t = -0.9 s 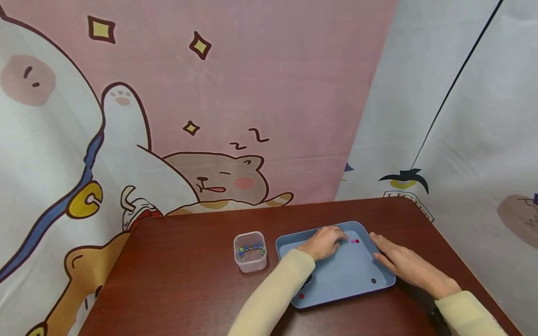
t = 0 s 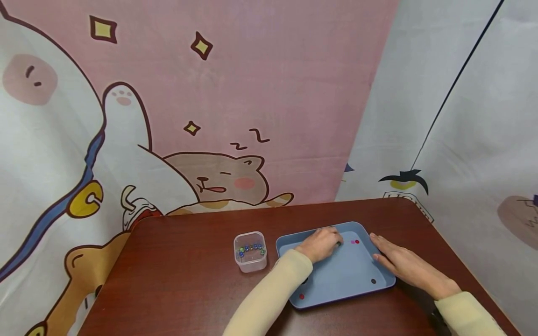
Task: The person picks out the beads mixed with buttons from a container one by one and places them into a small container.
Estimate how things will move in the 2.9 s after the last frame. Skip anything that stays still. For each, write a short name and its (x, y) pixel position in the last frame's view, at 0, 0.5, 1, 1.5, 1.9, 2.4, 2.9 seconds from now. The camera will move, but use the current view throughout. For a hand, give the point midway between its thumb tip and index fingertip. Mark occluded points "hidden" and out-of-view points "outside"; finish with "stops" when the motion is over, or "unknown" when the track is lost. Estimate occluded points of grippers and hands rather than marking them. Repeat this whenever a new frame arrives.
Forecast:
small teal bead: (340, 244) (340, 238) (341, 232) (333, 225) (314, 222) (281, 225) (259, 236)
left hand: (348, 245) (347, 244) (352, 235) (343, 228) (323, 224) (290, 227) (266, 238)

